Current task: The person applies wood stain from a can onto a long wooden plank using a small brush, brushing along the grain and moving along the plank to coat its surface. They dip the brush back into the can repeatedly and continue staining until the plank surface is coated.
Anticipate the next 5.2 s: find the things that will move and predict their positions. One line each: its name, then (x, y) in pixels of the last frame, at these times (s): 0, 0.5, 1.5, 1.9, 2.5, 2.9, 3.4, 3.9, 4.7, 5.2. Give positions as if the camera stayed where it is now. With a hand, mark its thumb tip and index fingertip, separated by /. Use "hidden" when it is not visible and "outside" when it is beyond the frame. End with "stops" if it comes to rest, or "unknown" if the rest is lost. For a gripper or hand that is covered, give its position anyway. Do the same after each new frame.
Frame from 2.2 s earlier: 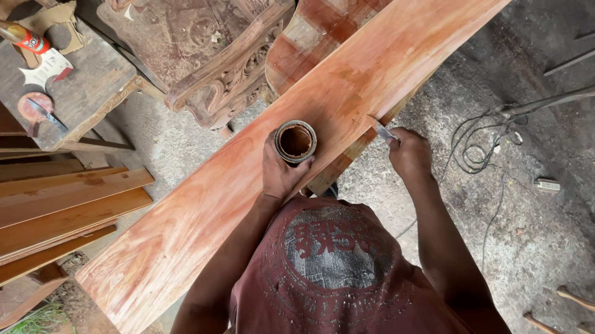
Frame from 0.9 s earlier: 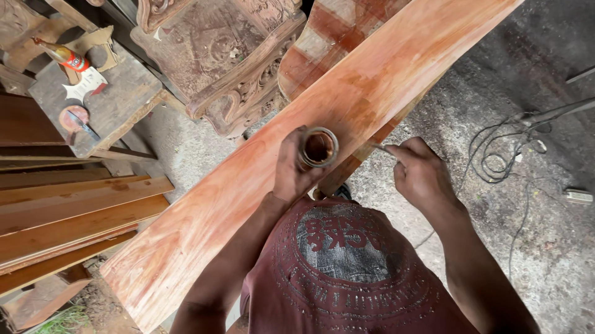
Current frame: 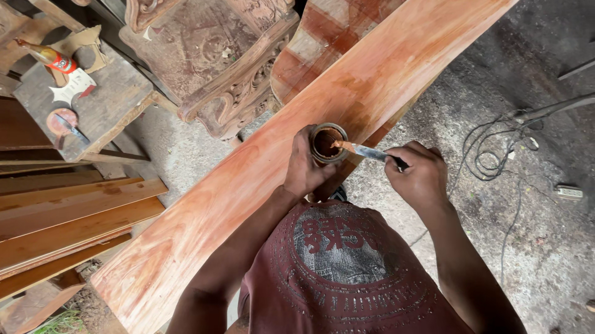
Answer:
small open metal can of brown stain: (328, 143) (326, 143) (324, 142) (323, 143) (314, 142) (297, 141) (288, 144) (282, 143) (292, 175) (212, 239)
small flat brush-like applicator with dark handle: (369, 152) (394, 140) (377, 144) (385, 142) (379, 137) (413, 69) (400, 67) (408, 73) (399, 137) (340, 170)
left hand: (334, 163)/(312, 125) (336, 165)/(315, 129) (334, 164)/(312, 128) (333, 164)/(310, 128) (328, 162)/(298, 130) (316, 157)/(286, 130) (309, 157)/(281, 135) (304, 158)/(280, 137) (317, 185)/(277, 170) (240, 234)/(201, 238)
right hand: (388, 158)/(387, 154) (410, 148)/(407, 141) (392, 154)/(386, 147) (391, 154)/(385, 144) (394, 149)/(386, 138) (423, 84)/(418, 76) (411, 85)/(403, 77) (412, 88)/(407, 82) (411, 143)/(404, 137) (355, 177)/(347, 166)

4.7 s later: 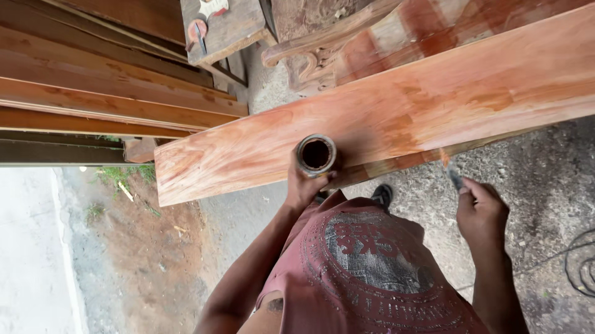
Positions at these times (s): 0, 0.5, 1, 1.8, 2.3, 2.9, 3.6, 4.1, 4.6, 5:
small open metal can of brown stain: (316, 154) (233, 169) (233, 165) (237, 163) (237, 162) (238, 162) (237, 162) (235, 162) (238, 161) (240, 161)
small flat brush-like applicator with dark handle: (454, 175) (364, 173) (335, 146) (352, 150) (337, 158) (335, 142) (290, 169) (317, 185) (349, 180) (347, 177)
left hand: (332, 174)/(308, 143) (253, 177)/(227, 164) (241, 182)/(225, 151) (243, 180)/(230, 149) stops
right hand: (463, 189)/(461, 179) (375, 188)/(373, 174) (338, 169)/(338, 155) (349, 170)/(353, 160) (338, 174)/(339, 161) (334, 159)/(334, 147) (302, 179)/(291, 166) (324, 204)/(322, 191) (344, 199)/(344, 186) (344, 197)/(343, 182)

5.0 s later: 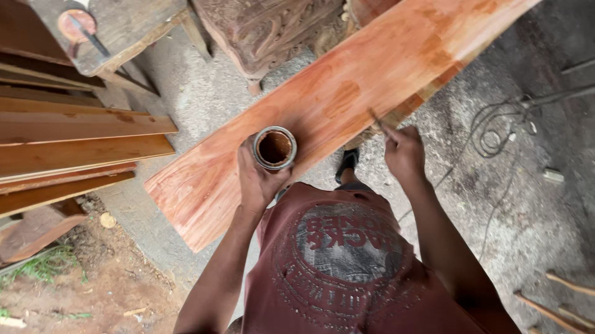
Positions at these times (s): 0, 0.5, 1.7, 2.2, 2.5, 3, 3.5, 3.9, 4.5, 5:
small open metal can of brown stain: (275, 148) (265, 138) (290, 148) (291, 150) (292, 150) (293, 150) stops
small flat brush-like applicator with dark handle: (378, 122) (370, 124) (374, 144) (390, 116) (373, 142) (392, 128) (406, 108) (394, 109) (401, 111) (407, 94)
left hand: (290, 164)/(260, 135) (280, 159)/(258, 124) (308, 167)/(278, 129) (310, 169)/(279, 131) stops
right hand: (383, 142)/(377, 129) (374, 143)/(369, 121) (381, 158)/(377, 145) (392, 133)/(392, 121) (379, 154)/(375, 142) (390, 140)/(384, 133) (406, 134)/(400, 121) (399, 135)/(394, 120) (401, 125)/(391, 112) (409, 109)/(403, 91)

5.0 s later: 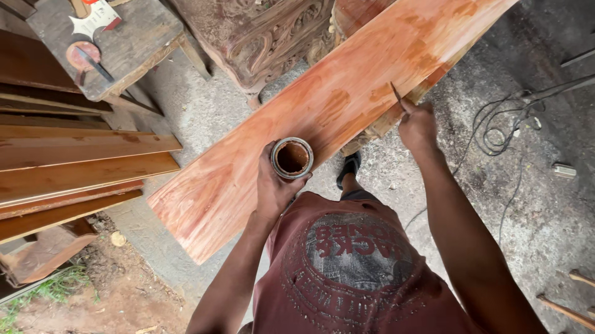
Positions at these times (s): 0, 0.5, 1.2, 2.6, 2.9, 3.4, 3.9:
small open metal can of brown stain: (292, 158) (297, 182) (298, 240) (187, 234) (191, 232) stops
small flat brush-like applicator with dark handle: (399, 97) (324, 181) (317, 237) (246, 201) (244, 208) (255, 196) (255, 190)
left hand: (309, 175)/(275, 141) (302, 202)/(279, 167) (304, 258)/(280, 229) (203, 251)/(167, 218) (205, 248)/(170, 216) stops
right hand: (402, 113)/(395, 96) (362, 189)/(347, 176) (335, 233)/(331, 228) (267, 215)/(256, 203) (264, 220)/(254, 207) (268, 216)/(257, 204) (265, 206)/(254, 197)

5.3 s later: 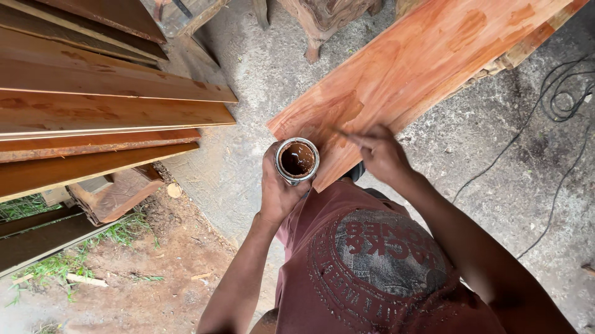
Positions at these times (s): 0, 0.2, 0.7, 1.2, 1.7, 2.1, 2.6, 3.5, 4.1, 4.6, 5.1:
small open metal can of brown stain: (297, 160) (299, 159) (298, 159) (301, 159) (302, 158) (302, 157) (301, 157) (299, 157) (301, 156) (323, 158) (329, 159)
small flat brush-like applicator with dark handle: (346, 135) (373, 109) (376, 108) (356, 134) (351, 86) (357, 82) (356, 87) (396, 55) (369, 105) (335, 155) (408, 144)
left hand: (312, 177)/(280, 141) (312, 179)/(284, 142) (312, 178)/(284, 140) (312, 177)/(283, 140) (312, 179)/(286, 140) (312, 179)/(285, 139) (312, 178)/(284, 139) (311, 176)/(282, 138) (310, 175)/(282, 136) (325, 179)/(312, 136) (333, 181)/(314, 139)
right hand: (367, 137)/(357, 125) (379, 133)/(370, 120) (390, 127)/(383, 115) (374, 140)/(362, 129) (362, 104)/(356, 90) (354, 111)/(343, 99) (364, 91)/(362, 88) (406, 74)/(397, 59) (387, 113)/(375, 101) (356, 168)/(349, 152) (425, 150)/(420, 146)

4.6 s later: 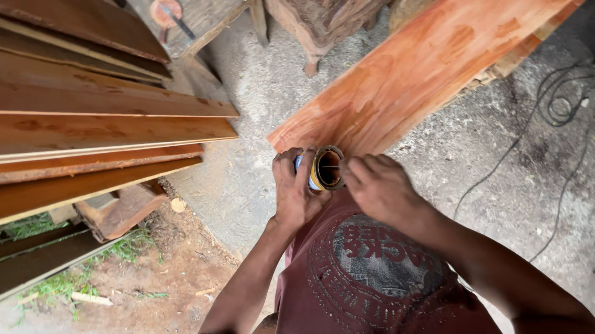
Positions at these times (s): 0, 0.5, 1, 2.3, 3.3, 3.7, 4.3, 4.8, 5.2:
small open metal can of brown stain: (324, 169) (329, 170) (339, 174) (319, 179) (320, 174) (317, 172) (398, 193) (440, 267) (451, 280)
small flat brush-like applicator with dark handle: (335, 166) (406, 153) (402, 105) (411, 101) (409, 92) (380, 166) (455, 243) (458, 293) (458, 296)
left hand: (325, 189)/(312, 148) (334, 191)/(313, 151) (344, 195)/(328, 154) (329, 198)/(307, 162) (330, 196)/(306, 157) (326, 195)/(315, 150) (391, 216)/(406, 173) (424, 280)/(461, 250) (436, 302)/(470, 266)
right hand: (356, 178)/(348, 163) (423, 158)/(418, 155) (418, 119)/(412, 108) (412, 122)/(408, 111) (409, 112)/(398, 91) (392, 189)/(388, 174) (450, 253)/(456, 244) (456, 312)/(458, 302) (459, 318)/(460, 303)

